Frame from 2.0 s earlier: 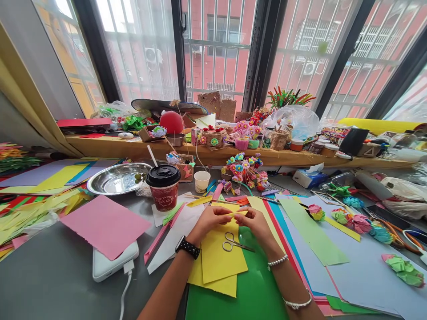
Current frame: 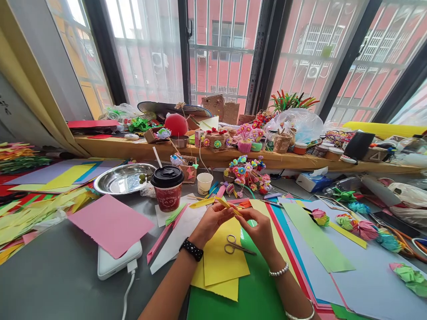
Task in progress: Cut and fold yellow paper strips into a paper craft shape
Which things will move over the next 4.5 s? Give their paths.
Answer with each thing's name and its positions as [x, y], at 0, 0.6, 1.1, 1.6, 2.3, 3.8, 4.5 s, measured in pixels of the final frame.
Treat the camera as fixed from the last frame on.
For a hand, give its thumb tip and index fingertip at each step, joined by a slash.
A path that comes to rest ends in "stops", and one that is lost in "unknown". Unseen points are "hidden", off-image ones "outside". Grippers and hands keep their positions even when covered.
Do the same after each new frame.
narrow folded yellow paper strip: [228, 206] [228, 208] [230, 207] [232, 208] [236, 210] [238, 216] [237, 214]
left hand: [233, 211]/[234, 208] [236, 212]/[236, 208] [232, 208]/[232, 206] [229, 206]/[230, 205] [234, 210]/[235, 209] [235, 216]/[235, 218] [237, 214]/[233, 223]
right hand: [238, 217]/[236, 213] [243, 215]/[240, 215] [242, 214]/[241, 217] [242, 214]/[242, 216] [247, 212]/[245, 215] [243, 216]/[241, 217] [241, 217]/[239, 218]

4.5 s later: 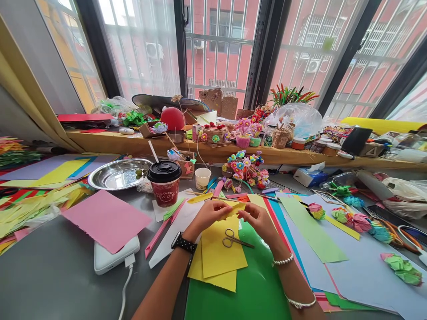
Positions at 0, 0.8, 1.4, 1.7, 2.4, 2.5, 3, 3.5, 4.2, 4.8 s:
narrow folded yellow paper strip: [235, 209] [236, 209] [233, 215] [235, 215] [233, 213] [232, 213] [231, 209] [225, 203] [198, 194] [197, 199]
small silver scissors: [234, 240] [234, 240] [234, 240] [234, 240] [234, 240] [234, 240] [234, 240] [234, 240] [234, 235] [244, 220]
left hand: [235, 208]/[231, 217] [235, 210]/[233, 217] [235, 212]/[233, 221] [235, 215]/[233, 218] [230, 213]/[229, 216] [229, 212]/[227, 216] [230, 201]/[226, 207] [227, 201]/[223, 208] [202, 192]/[201, 202] [224, 243]/[224, 224]
right hand: [239, 212]/[237, 212] [238, 211]/[240, 215] [238, 214]/[235, 212] [236, 218]/[234, 211] [237, 213]/[238, 216] [237, 212]/[238, 216] [238, 211]/[237, 215] [236, 212]/[235, 217] [234, 235]/[233, 233] [248, 214]/[244, 215]

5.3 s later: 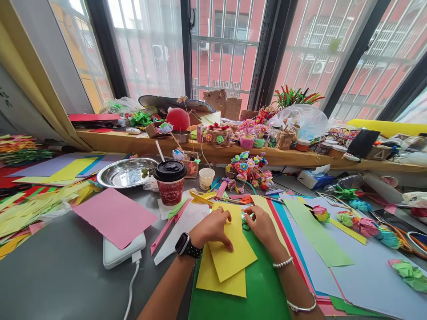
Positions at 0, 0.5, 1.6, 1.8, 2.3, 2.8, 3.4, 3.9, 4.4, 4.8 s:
small silver scissors: [248, 221] [254, 228] stops
small yellow paper sheet: [230, 242] [235, 214] [234, 207] [242, 212] [245, 217] [249, 222] [250, 223] [250, 219] [243, 212] [242, 215]
long yellow paper sheet: [219, 277] [224, 259] stops
left hand: [233, 249]/[232, 223] [232, 204]/[232, 209] [237, 200]/[241, 199] [245, 205]/[248, 206] [249, 214]/[248, 210] [252, 218]/[253, 215] [253, 217]/[253, 219] [250, 217]/[248, 219] [244, 211]/[243, 213] [239, 204]/[237, 206]
right hand: [248, 215]/[244, 214] [255, 201]/[249, 206] [241, 211]/[242, 193] [249, 204]/[244, 200] [249, 204]/[244, 203] [250, 203]/[246, 204] [249, 204]/[247, 204] [250, 206]/[247, 203] [248, 207]/[246, 209] [245, 210]/[245, 212]

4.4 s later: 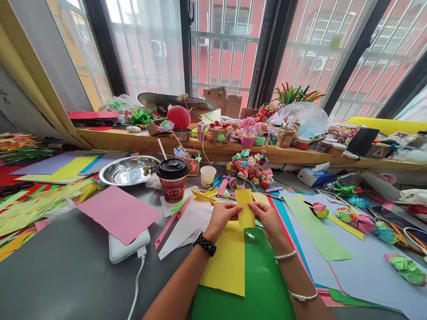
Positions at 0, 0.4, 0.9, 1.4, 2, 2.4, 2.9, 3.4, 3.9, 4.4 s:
small yellow paper sheet: [245, 209] [244, 211] [245, 219] [249, 222] [245, 212] [245, 208] [242, 202] [241, 198] [240, 198] [241, 207]
left hand: [246, 208]/[245, 209] [241, 201]/[238, 203] [240, 201]/[239, 203] [244, 205]/[242, 207] [242, 204]/[239, 207] [242, 204]/[239, 207] [239, 200]/[237, 202] [241, 200]/[238, 205] [238, 198]/[237, 196] [239, 207]/[239, 209]

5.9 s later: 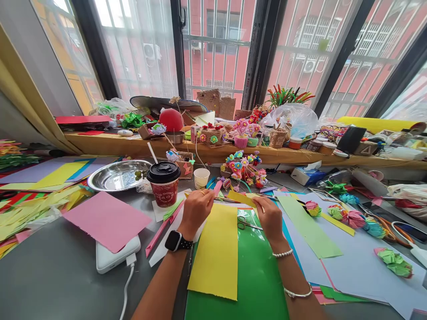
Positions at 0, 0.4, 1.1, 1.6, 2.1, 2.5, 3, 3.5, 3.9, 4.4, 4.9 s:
small yellow paper sheet: [242, 198] [236, 204] [242, 203] [234, 204] [233, 204] [236, 207] [234, 203] [233, 211] [232, 208] [232, 205] [232, 205]
left hand: [213, 196]/[215, 197] [231, 205]/[231, 207] [228, 206]/[228, 209] [221, 201]/[222, 204] [227, 204]/[227, 207] [225, 205]/[226, 208] [210, 196]/[214, 196] [228, 209]/[229, 213] [221, 202]/[221, 206] [221, 202]/[223, 205] [224, 203]/[225, 207]
right hand: [254, 200]/[249, 200] [245, 207]/[238, 206] [255, 201]/[250, 195] [249, 204]/[243, 203] [242, 207]/[236, 206] [239, 208]/[236, 203] [245, 206]/[240, 206] [237, 211]/[233, 213] [244, 207]/[239, 207] [241, 207]/[238, 200] [241, 208]/[237, 209]

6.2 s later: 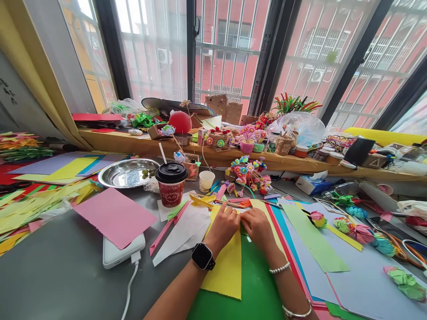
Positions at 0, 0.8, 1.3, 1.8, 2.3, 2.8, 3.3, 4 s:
small yellow paper sheet: [240, 211] hidden hidden [249, 214] [241, 208] [239, 208] [247, 208] [241, 208]
right hand: [243, 217]/[239, 220] [205, 270]/[206, 233] [201, 272]/[195, 245] [220, 239]/[220, 216] [245, 211]/[241, 210] [249, 210]/[245, 209] [258, 206]/[255, 203] [251, 209]/[247, 210]

